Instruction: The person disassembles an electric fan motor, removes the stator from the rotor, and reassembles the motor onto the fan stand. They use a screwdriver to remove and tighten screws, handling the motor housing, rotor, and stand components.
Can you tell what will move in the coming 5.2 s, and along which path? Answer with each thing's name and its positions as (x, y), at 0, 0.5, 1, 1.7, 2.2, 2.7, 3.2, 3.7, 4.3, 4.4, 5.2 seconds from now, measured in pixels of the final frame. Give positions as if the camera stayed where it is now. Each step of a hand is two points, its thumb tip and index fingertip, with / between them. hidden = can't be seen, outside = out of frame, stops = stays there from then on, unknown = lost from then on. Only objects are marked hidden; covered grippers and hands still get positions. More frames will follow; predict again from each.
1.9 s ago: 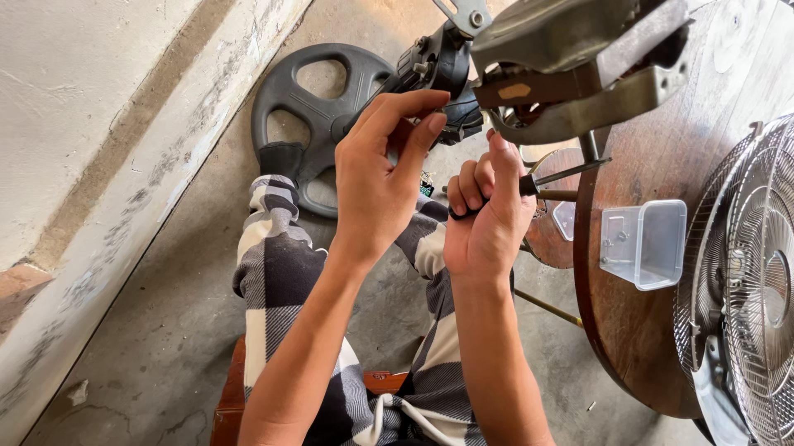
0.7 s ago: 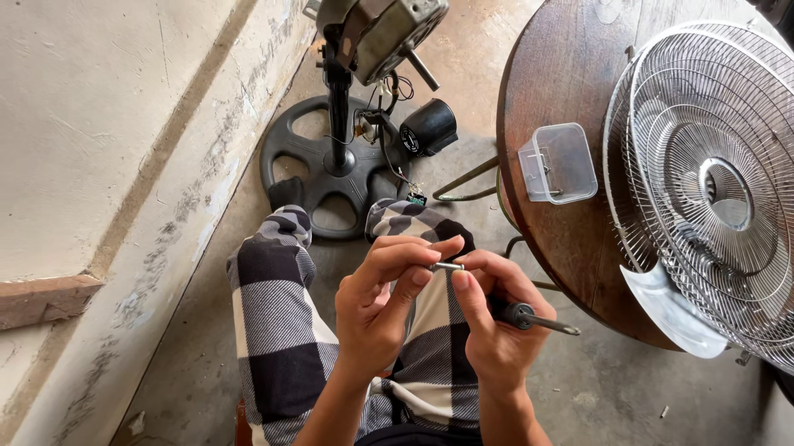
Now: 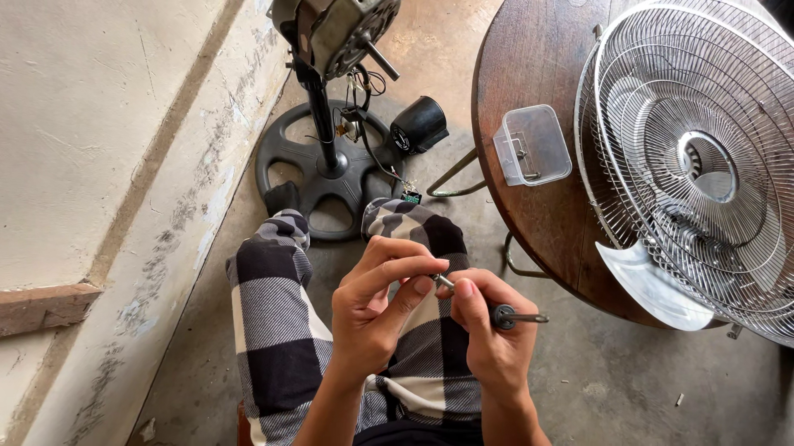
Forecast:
black-handled screwdriver: (506, 317) (511, 312) (509, 317) (511, 317) (519, 310) (531, 305) (537, 303) (559, 270) (567, 249) (568, 250) (558, 252)
long silver screw: (444, 281) (447, 289) (444, 298) (448, 297) (458, 292) (470, 285) (480, 275) (523, 218) (543, 194) stops
left hand: (431, 283)/(438, 263) (437, 293)/(434, 253) (431, 303)/(429, 266) (442, 299)/(432, 251) (459, 298)/(447, 243) (465, 278)/(464, 238) (492, 275)/(482, 230) (529, 204)/(529, 188) (565, 181)/(566, 169) (565, 183)/(566, 171) (542, 222)/(543, 214)
right hand: (464, 282)/(446, 288) (467, 290)/(449, 300) (467, 299)/(447, 309) (468, 297)/(449, 307) (477, 290)/(460, 300) (489, 285)/(473, 293) (499, 279)/(482, 278) (530, 253)/(528, 245) (546, 247)/(555, 233) (548, 247)/(558, 232) (554, 263)/(563, 243)

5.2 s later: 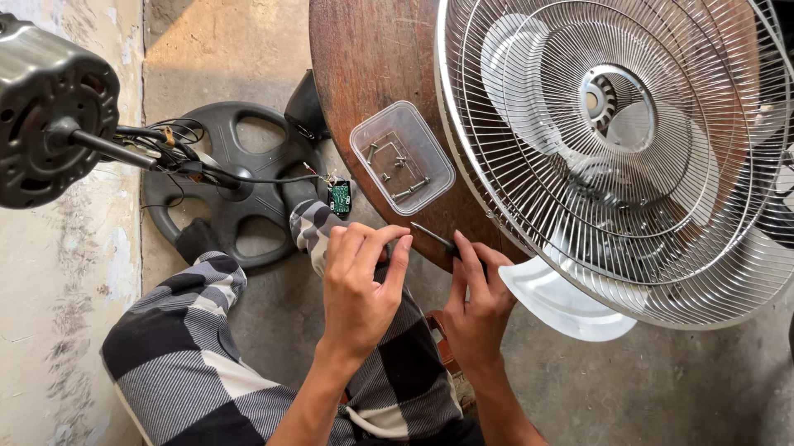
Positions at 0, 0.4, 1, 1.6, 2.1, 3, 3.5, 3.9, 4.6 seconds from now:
metal motor front cover: (52, 126) (52, 126) (52, 126) (52, 126) (52, 126) (19, 171) (37, 170) (68, 185) (143, 252)
left hand: (409, 241)/(405, 232) (417, 258)/(416, 240) (422, 268)/(418, 246) (393, 286)/(390, 265) (121, 258)/(67, 247) outside (59, 271)/outside (62, 270)/outside (78, 327)/outside
right hand: (456, 261)/(456, 237) (459, 263)/(456, 238) (456, 273)/(468, 244) (434, 295)/(454, 262) (261, 290)/(254, 248) (54, 172)/(56, 126) (79, 172)/(75, 143) (93, 184)/(90, 150) (160, 265)/(162, 227)

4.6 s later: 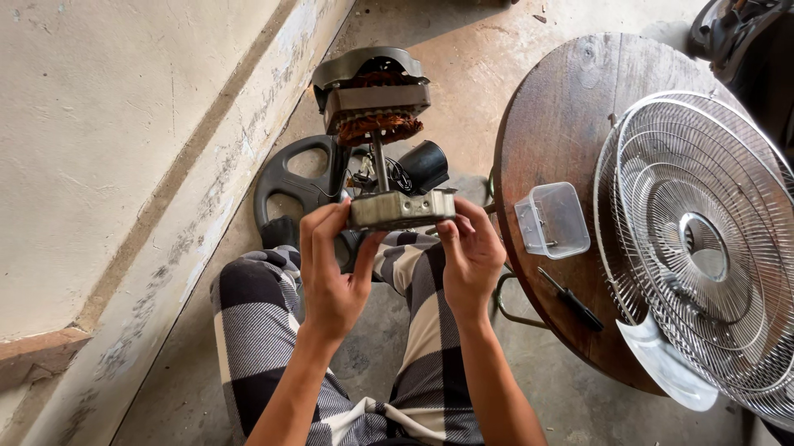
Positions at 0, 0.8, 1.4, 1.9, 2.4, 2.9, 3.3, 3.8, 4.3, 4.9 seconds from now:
metal motor front cover: (401, 208) (607, 305) (716, 355) (708, 347) (693, 320) stops
copper-wound stator with wires: (377, 109) (377, 109) (377, 109) (377, 109) (377, 109) (377, 109) (383, 128) (387, 133) (382, 150) (387, 186)
left hand: (383, 234)/(349, 202) (602, 314)/(583, 285) (734, 349)/(722, 312) (744, 354)/(746, 342) (632, 302)/(633, 292) (398, 219)/(373, 193) (387, 225)/(323, 136) (390, 219)/(324, 131) (380, 213)/(323, 144) (379, 234)/(335, 187)
right hand: (442, 220)/(448, 198) (627, 363)/(693, 343) (715, 410)/(776, 399) (727, 405)/(760, 393) (695, 378)/(715, 358) (476, 256)/(489, 219) (418, 191)/(441, 138) (426, 166)/(439, 125) (414, 171)/(428, 134) (418, 205)/(435, 171)

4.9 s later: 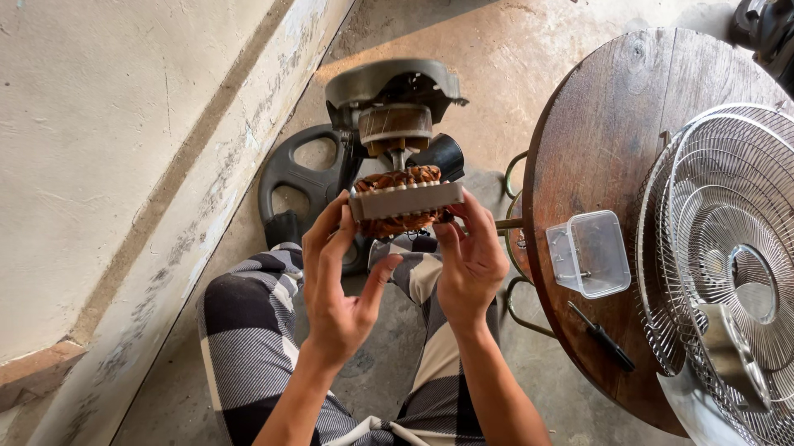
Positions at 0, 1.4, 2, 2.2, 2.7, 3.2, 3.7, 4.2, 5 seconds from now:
copper-wound stator with wires: (406, 201) (691, 343) outside outside outside outside outside (664, 432) (678, 435)
left hand: (398, 261)/(352, 212) (658, 392)/(678, 357) outside outside outside outside outside/(643, 428) (637, 443)/(634, 399) (645, 443)/(635, 387)
right hand: (440, 226)/(461, 191) (737, 424)/outside outside outside outside outside outside outside/(699, 435) outside/(706, 433)

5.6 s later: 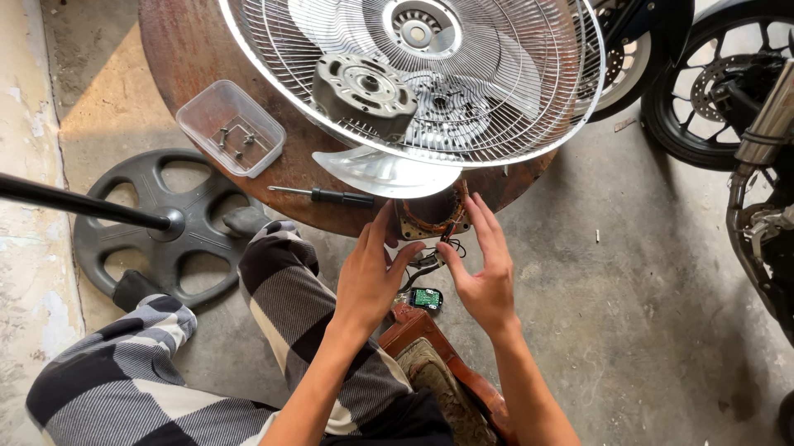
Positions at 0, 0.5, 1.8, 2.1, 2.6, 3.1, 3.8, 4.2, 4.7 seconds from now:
left hand: (421, 249)/(387, 200) (345, 266)/(319, 227) (296, 240)/(276, 202) (301, 231)/(280, 193) (291, 228)/(275, 189) (286, 234)/(271, 196) (134, 297)/(107, 271) outside (241, 267)/(230, 244)
right hand: (440, 246)/(470, 199) (397, 253)/(416, 212) (332, 201)/(322, 185) (342, 198)/(332, 182) (335, 204)/(330, 183) (331, 212)/(329, 190) (249, 251)/(240, 223) (176, 249)/(158, 221) (309, 225)/(298, 212)

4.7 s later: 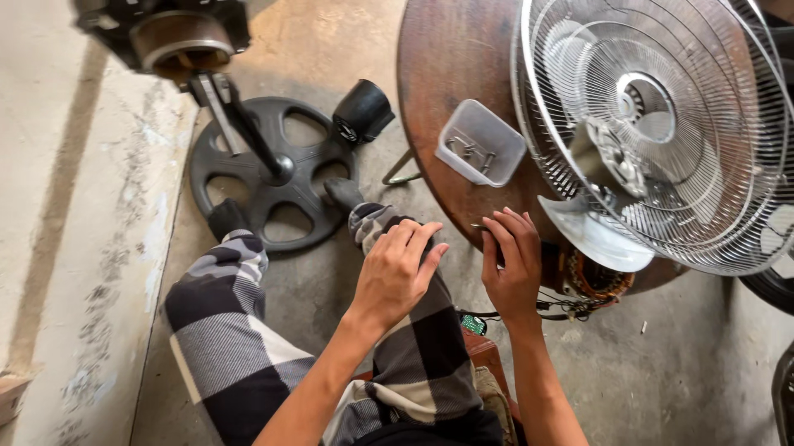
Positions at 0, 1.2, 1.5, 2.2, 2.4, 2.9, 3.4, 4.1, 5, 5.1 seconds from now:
rear motor housing with rotor: (171, 31) (171, 31) (171, 31) (171, 31) (171, 31) (171, 31) (219, 49) outside (155, 23) (166, 49)
left hand: (444, 250)/(439, 227) (506, 239)/(500, 220) (507, 244)/(502, 226) (432, 258)/(427, 241) (359, 246)/(349, 232) (218, 175)/(127, 113) (152, 96)/(49, 33) (55, 5)/outside outside outside
right hand: (489, 232)/(489, 220) (521, 251)/(526, 231) (521, 254)/(526, 233) (473, 266)/(485, 239) (415, 256)/(424, 224) (281, 173)/(275, 129) (229, 43)/outside outside outside (145, 27)/(109, 10)

